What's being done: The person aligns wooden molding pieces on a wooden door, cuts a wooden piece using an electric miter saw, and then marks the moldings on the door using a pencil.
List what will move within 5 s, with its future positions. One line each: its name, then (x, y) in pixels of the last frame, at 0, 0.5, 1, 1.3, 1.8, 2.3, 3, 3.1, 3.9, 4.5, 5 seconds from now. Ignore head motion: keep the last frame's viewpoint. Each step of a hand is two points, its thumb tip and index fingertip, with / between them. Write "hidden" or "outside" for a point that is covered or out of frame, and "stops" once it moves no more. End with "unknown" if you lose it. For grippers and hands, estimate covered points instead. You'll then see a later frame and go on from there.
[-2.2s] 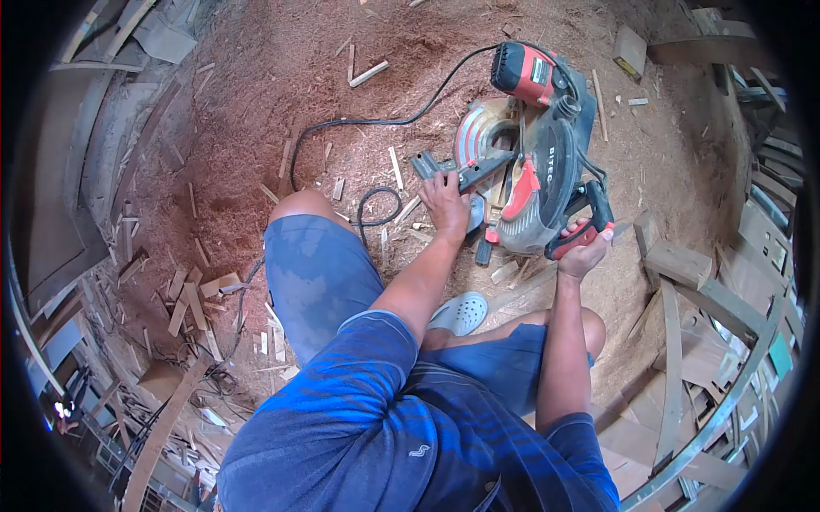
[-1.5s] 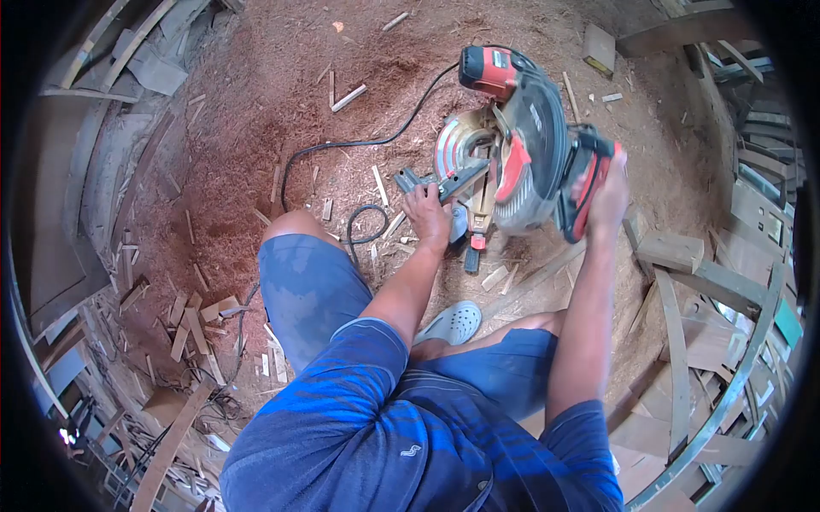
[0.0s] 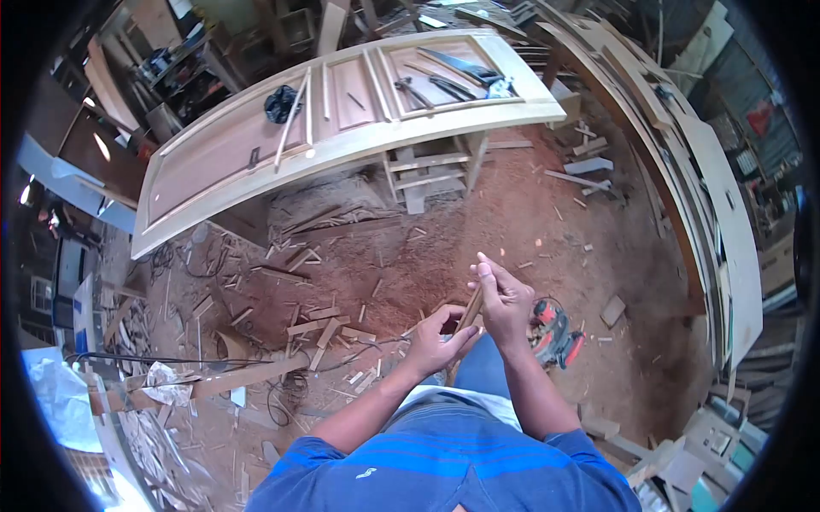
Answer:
short mitered wooden molding piece: (469, 314) (391, 166) (321, 131) (324, 124) (324, 117) stops
left hand: (475, 329)/(470, 316) (393, 181)/(387, 174) (327, 137)/(320, 133) (328, 130)/(320, 127) (329, 114)/(321, 114) (329, 115)/(324, 117) (328, 116)/(321, 116) (328, 116)/(322, 116) (328, 116)/(323, 114) (328, 117)/(323, 116) (331, 115)/(314, 109)
right hand: (484, 267)/(480, 255) (415, 110)/(407, 121) (350, 122)/(353, 121) (342, 122)/(346, 111) (343, 123)/(347, 110) (343, 122)/(348, 111) (342, 122)/(347, 110) (342, 122)/(347, 111) (342, 122)/(347, 110) (343, 121)/(347, 110) (352, 99)/(356, 96)

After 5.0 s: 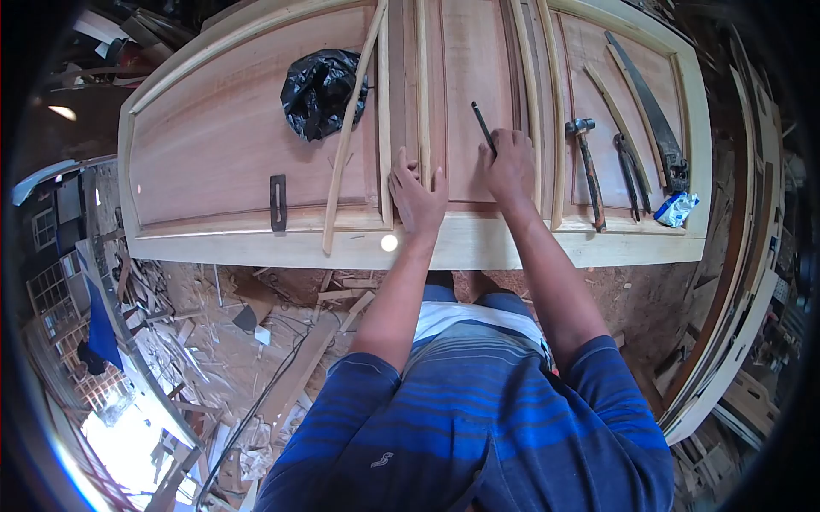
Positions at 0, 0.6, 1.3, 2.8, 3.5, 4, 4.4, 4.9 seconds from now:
short mitered wooden molding piece: (427, 179) (426, 184) (429, 222) (430, 230) (431, 221) (426, 203) stops
dark green pencil: (484, 131) (496, 131) (435, 236) (443, 242) (438, 228) (441, 222) stops
long mitered wooden molding strip: (423, 79) (422, 75) (424, 93) (429, 77) (430, 76) (427, 64) stops
left hand: (437, 173)/(403, 149) (426, 179)/(405, 148) (435, 178)/(425, 153) (423, 206)/(434, 210) (422, 202)/(435, 207) (417, 169)/(437, 165) (422, 172)/(436, 170) (423, 175)/(436, 171)
right hand: (487, 145)/(495, 138) (500, 147)/(504, 139) (427, 251)/(437, 244) (427, 249)/(435, 245) (426, 236)/(436, 228) (423, 228)/(434, 218) stops

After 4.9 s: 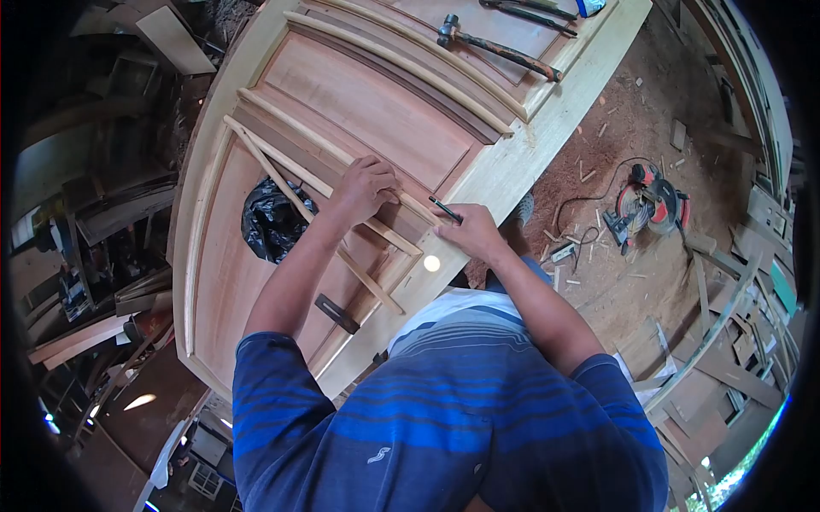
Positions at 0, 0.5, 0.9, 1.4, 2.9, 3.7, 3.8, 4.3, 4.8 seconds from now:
left hand: (393, 198)/(397, 186) (391, 200)/(400, 188) (397, 205)/(408, 197) (398, 205)/(407, 197) (388, 198)/(399, 188) (392, 202)/(398, 188) (392, 203)/(399, 189) (392, 201)/(399, 190) (411, 212)/(417, 203)

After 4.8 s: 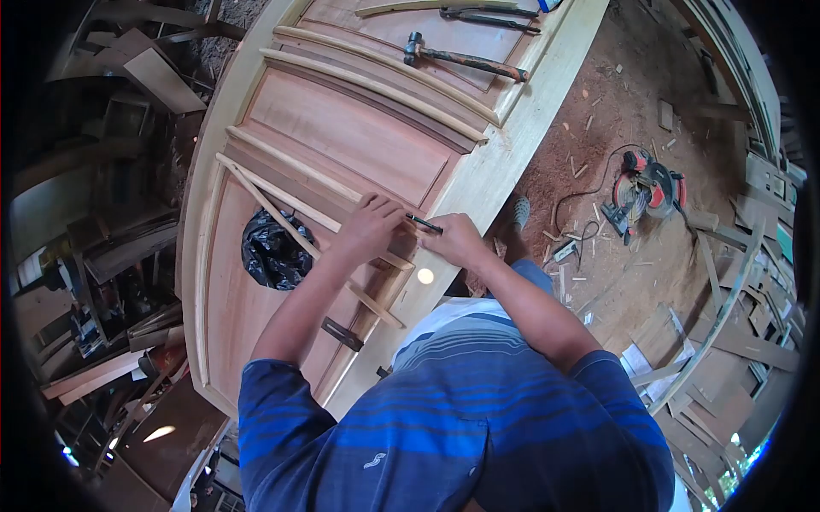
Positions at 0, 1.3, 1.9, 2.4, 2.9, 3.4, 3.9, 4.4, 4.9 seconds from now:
short mitered wooden molding piece: (410, 227) (422, 235) (423, 235) (423, 236) (432, 241) (443, 235) (467, 239) (427, 243) (360, 327)
dark green pencil: (424, 224) (462, 227) (462, 225) (461, 226) (508, 222) (474, 245) (527, 225) (599, 60) (487, 100)
left hand: (397, 228)/(402, 219) (393, 229)/(411, 223) (395, 228)/(410, 222) (394, 229)/(411, 222) (392, 230)/(411, 222) (410, 235)/(418, 227) (467, 255)/(445, 237) (445, 259)/(425, 255) (374, 328)/(362, 321)
right hand: (420, 242)/(423, 230) (441, 226)/(435, 226) (441, 227)/(433, 227) (442, 228)/(433, 227) (482, 214)/(472, 207) (461, 246)/(460, 232) (509, 222)/(498, 217) (583, 38)/(566, 36) (471, 114)/(461, 99)

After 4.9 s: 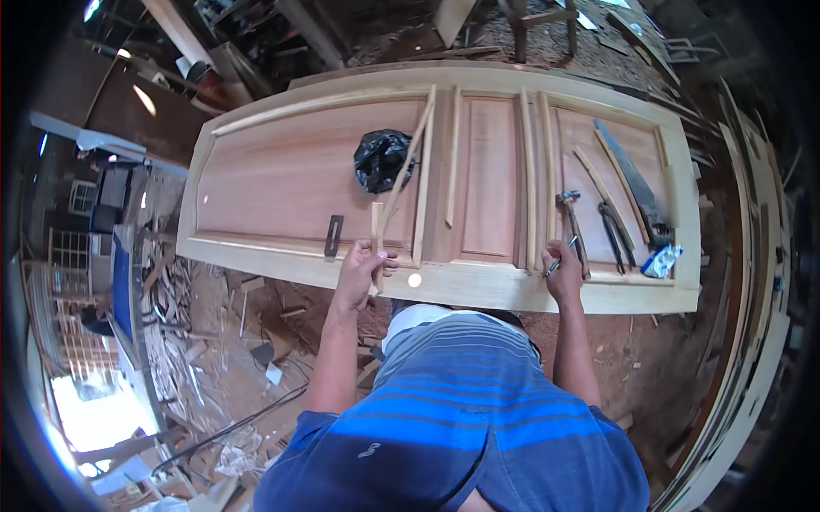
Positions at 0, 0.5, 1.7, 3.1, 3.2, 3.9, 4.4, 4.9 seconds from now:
short mitered wooden molding piece: (377, 243) (372, 236) (516, 242) (562, 256) (562, 255) (562, 259) (565, 260) (584, 261)
dark green pencil: (560, 259) (486, 237) (645, 245) (626, 317) (626, 317) (624, 317) (649, 328) (636, 317)
medium wooden molding strip: (605, 195) (605, 195) (607, 185) (547, 221) (547, 219) (542, 228) (550, 238) (544, 244)
left hand: (383, 252)/(379, 243) (376, 245)/(376, 239) (515, 256)/(509, 241) (561, 261)/(567, 243) (562, 252)/(568, 240) (570, 236)/(569, 253) (571, 242)/(568, 259) (575, 267)/(576, 265)
right hand: (546, 253)/(552, 243) (481, 228)/(481, 220) (634, 240)/(641, 233) (601, 309)/(616, 286) (602, 309)/(617, 286) (602, 311)/(616, 289) (619, 315)/(642, 281) (620, 301)/(614, 285)

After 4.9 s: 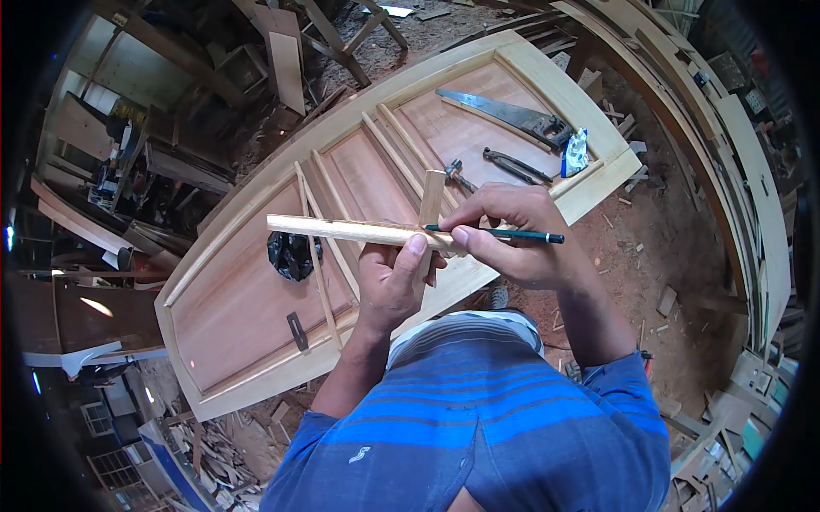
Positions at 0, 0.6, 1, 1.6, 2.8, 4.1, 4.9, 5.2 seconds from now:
short mitered wooden molding piece: (427, 224) (427, 223) (401, 233) (388, 235) (426, 226) (470, 236) (416, 290) (393, 298)
dark green pencil: (497, 233) (508, 226) (528, 217) (583, 189) (479, 201) (555, 216) (478, 294) (457, 307)
medium wooden molding strip: (391, 236) (392, 235) (395, 226) (468, 69) (502, 169) stops
left hand: (416, 236)/(429, 231) (416, 240)/(426, 234) (388, 221)/(409, 226) (375, 236)/(394, 219) (412, 257)/(421, 236) (449, 250)/(436, 231) (397, 276)/(395, 277) (382, 278)/(375, 281)
right hand: (463, 234)/(452, 224) (467, 229)/(458, 222) (481, 219)/(477, 204) (534, 175)/(546, 146) (445, 210)/(437, 190) (532, 225)/(534, 206) (460, 301)/(464, 295) (440, 313)/(444, 306)

